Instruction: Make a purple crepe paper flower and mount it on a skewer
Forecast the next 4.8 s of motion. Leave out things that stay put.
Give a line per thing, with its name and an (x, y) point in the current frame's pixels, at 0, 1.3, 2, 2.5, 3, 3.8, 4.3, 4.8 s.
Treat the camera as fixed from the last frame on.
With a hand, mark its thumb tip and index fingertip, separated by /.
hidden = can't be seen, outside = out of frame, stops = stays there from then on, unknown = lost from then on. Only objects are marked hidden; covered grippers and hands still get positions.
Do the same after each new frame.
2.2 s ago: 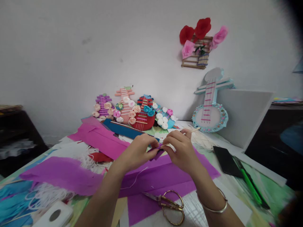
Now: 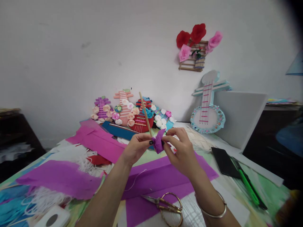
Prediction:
purple crepe paper flower: (159, 141) (160, 142) (163, 143) (163, 144) (163, 148) (164, 153) (163, 156) (156, 145)
wooden skewer: (146, 115) (150, 115) (152, 117) (152, 117) (164, 124) (174, 133) (177, 133) (193, 123)
left hand: (153, 142)/(154, 138) (155, 141)/(155, 137) (156, 142)/(156, 138) (156, 142)/(156, 138) (161, 148)/(159, 145) (164, 153)/(161, 152) (164, 154)/(160, 151) (153, 143)/(152, 138)
right hand: (167, 141)/(162, 142) (166, 144)/(161, 141) (161, 147)/(164, 143) (160, 147)/(163, 143) (169, 134)/(168, 128) (171, 134)/(169, 136) (176, 131)/(174, 134) (240, 135)/(190, 117)

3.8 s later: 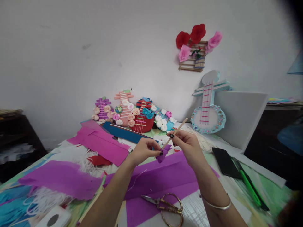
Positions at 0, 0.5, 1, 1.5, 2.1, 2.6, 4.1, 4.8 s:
purple crepe paper flower: (164, 154) (163, 156) (156, 146) (156, 143) (160, 152) (158, 150) (158, 152) (158, 146)
wooden skewer: (174, 134) (177, 134) (193, 123) (183, 142) (173, 148) (173, 150) (169, 149) (168, 149)
left hand: (164, 153)/(161, 152) (164, 155)/(160, 151) (153, 143)/(152, 139) (150, 141)/(150, 136) (161, 146)/(161, 140) (163, 147)/(163, 140) (161, 149)/(160, 137) (159, 143)/(156, 135)
right hand: (171, 135)/(168, 137) (176, 131)/(173, 134) (239, 135)/(190, 117) (171, 135)/(168, 133) (161, 145)/(159, 144) (163, 145)/(159, 144) (161, 141)/(162, 141) (159, 145)/(161, 143)

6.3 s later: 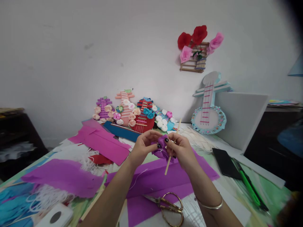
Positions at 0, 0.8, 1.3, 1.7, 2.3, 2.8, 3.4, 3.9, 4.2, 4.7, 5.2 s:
purple crepe paper flower: (162, 148) (161, 149) (162, 149) (161, 149) (161, 149) (161, 151) (157, 152) (158, 154) (158, 153) (160, 154) (162, 152)
wooden skewer: (173, 147) (173, 149) (173, 147) (175, 148) (175, 152) (177, 153) (175, 144) (170, 142) (172, 143) stops
left hand: (161, 146)/(161, 136) (164, 146)/(161, 138) (164, 147)/(162, 145) (162, 142)/(159, 138) (163, 142)/(160, 138) (163, 142)/(161, 139) (161, 141)/(158, 139) (163, 144)/(161, 142) (159, 138)/(158, 142) (162, 143)/(160, 142) (163, 144)/(160, 138)
right hand: (164, 139)/(166, 143) (166, 138)/(166, 143) (164, 137)/(165, 141) (164, 140)/(163, 139) (162, 142)/(165, 144) (162, 144)/(163, 145) (172, 145)/(163, 142) (168, 143)/(166, 145) (168, 142)/(168, 145) (167, 141)/(170, 146) (165, 141)/(171, 146)

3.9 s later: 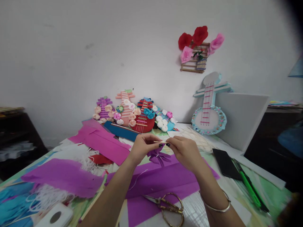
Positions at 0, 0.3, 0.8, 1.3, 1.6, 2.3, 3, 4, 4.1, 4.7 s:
purple crepe paper flower: (158, 154) (159, 154) (160, 154) (162, 153) (162, 150) (165, 148) (165, 147) (164, 149) (164, 149) (162, 146)
wooden skewer: (170, 143) (172, 143) (172, 143) (173, 142) (174, 143) (179, 141) (185, 138) stops
left hand: (163, 144)/(161, 142) (160, 139)/(158, 142) (162, 144)/(161, 142) (163, 144)/(160, 138) (163, 145)/(161, 138) (168, 147)/(166, 141) (165, 143)/(164, 142) (167, 147)/(164, 145) stops
right hand: (168, 143)/(166, 145) (168, 142)/(168, 145) (167, 142)/(171, 146) (165, 141)/(171, 146) (166, 141)/(171, 146) (169, 140)/(174, 145) (175, 140)/(173, 143) (170, 142)/(174, 146) stops

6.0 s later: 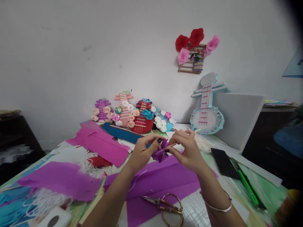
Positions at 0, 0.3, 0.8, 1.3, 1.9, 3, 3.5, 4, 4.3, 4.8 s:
purple crepe paper flower: (161, 151) (160, 151) (161, 149) (160, 146) (158, 148) (154, 144) stops
wooden skewer: (180, 141) (179, 141) (180, 141) (178, 141) (174, 145) stops
left hand: (162, 141)/(165, 139) (164, 141)/(161, 143) (160, 138)/(159, 139) (170, 153)/(162, 141) (163, 148)/(164, 148) (161, 145)/(160, 142) (161, 143)/(159, 140) (159, 140)/(158, 141) stops
right hand: (166, 146)/(171, 148) (165, 147)/(169, 148) (164, 147)/(169, 148) (168, 141)/(172, 146) (165, 146)/(170, 149) (164, 138)/(167, 146) (163, 139)/(166, 145) (161, 140)/(166, 144) (163, 140)/(166, 148) (163, 139)/(169, 149)

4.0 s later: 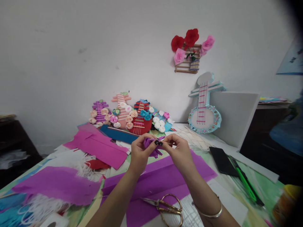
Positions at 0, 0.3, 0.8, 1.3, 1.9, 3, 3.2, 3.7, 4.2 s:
purple crepe paper flower: (152, 146) (152, 145) (151, 145) (152, 146) (152, 146) (151, 144) (151, 144) (149, 144) (148, 139)
wooden skewer: (172, 144) (171, 145) (171, 143) (172, 143) (173, 143) (171, 143) (172, 143) (168, 143) (170, 137)
left hand: (157, 141)/(156, 142) (156, 139)/(154, 140) (155, 140)/(154, 141) (156, 141)/(154, 143) (156, 141)/(154, 142) (156, 142)/(153, 142) (156, 141)/(153, 142) (153, 139)/(151, 140) (148, 135)/(147, 134)
right hand: (159, 140)/(164, 144) (161, 141)/(164, 148) (160, 139)/(166, 149) (159, 140)/(165, 148) (160, 140)/(165, 147) (159, 141)/(166, 146) (159, 141)/(165, 145) (159, 141)/(160, 143) (170, 137)/(166, 137)

